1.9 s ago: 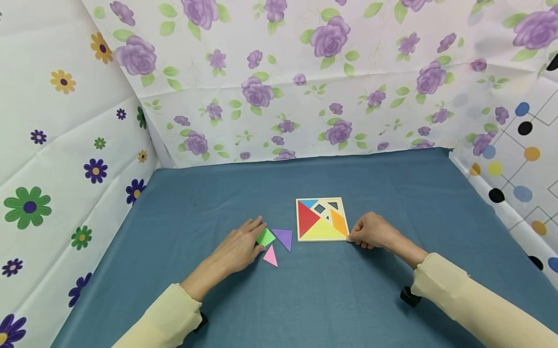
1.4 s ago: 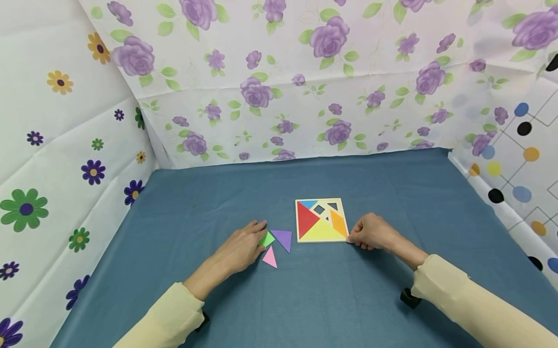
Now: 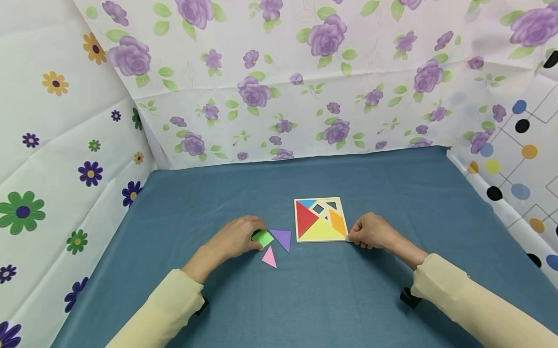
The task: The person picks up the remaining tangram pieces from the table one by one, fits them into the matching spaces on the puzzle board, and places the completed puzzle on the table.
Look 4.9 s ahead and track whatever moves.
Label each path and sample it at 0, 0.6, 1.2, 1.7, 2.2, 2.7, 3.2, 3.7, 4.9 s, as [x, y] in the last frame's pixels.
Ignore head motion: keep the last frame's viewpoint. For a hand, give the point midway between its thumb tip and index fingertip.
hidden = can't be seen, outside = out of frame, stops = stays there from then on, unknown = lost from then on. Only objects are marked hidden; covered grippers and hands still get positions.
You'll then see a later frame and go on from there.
green square tangram piece: [263, 238] [262, 237] [257, 236] [256, 237] [259, 237] [261, 239] [263, 240] [269, 231] [304, 207]
left hand: [263, 238] [263, 236] [258, 234] [255, 229] [258, 229] [260, 233] [262, 233] [267, 224] [299, 200]

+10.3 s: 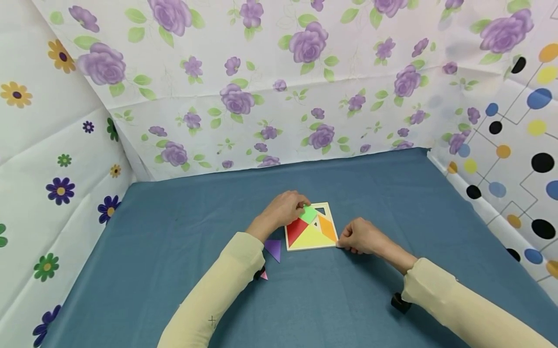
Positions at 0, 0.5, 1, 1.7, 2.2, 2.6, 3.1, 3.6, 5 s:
left hand: [304, 207] [303, 209] [303, 209] [302, 211] [298, 211] [294, 213] [287, 218] [281, 224] [267, 245]

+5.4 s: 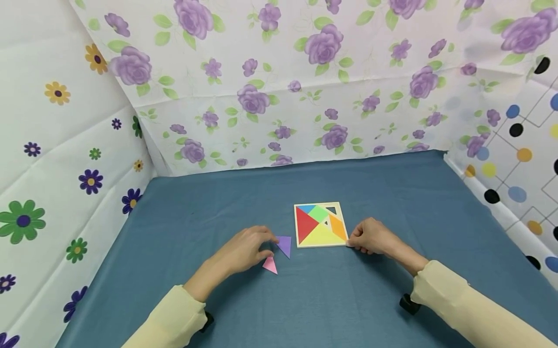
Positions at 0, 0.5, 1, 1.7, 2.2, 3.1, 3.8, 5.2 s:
pink triangle tangram piece: [270, 264] [270, 264] [272, 264] [271, 263] [271, 264] [269, 265] [274, 252] [298, 222]
left hand: [273, 246] [272, 254] [273, 258] [272, 260] [271, 263] [269, 266] [274, 248] [295, 218]

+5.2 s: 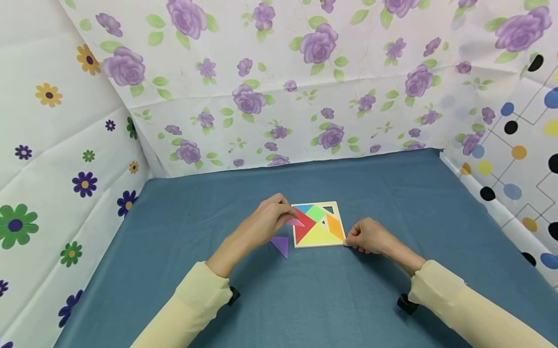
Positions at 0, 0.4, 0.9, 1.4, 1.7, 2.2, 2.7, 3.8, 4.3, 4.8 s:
pink triangle tangram piece: [295, 222] [304, 219] [308, 218] [314, 215] [319, 216] [323, 219] stops
left hand: [292, 218] [300, 214] [306, 211] [312, 209] [316, 210] [321, 212] stops

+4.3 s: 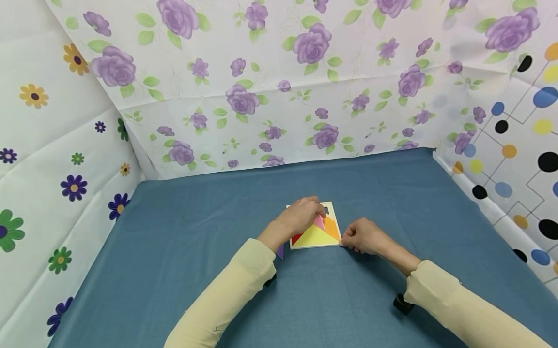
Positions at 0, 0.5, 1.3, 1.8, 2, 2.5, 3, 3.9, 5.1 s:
left hand: [319, 214] [317, 214] [320, 214] [320, 214] [320, 216] [319, 221] [318, 223] [298, 220] [280, 236]

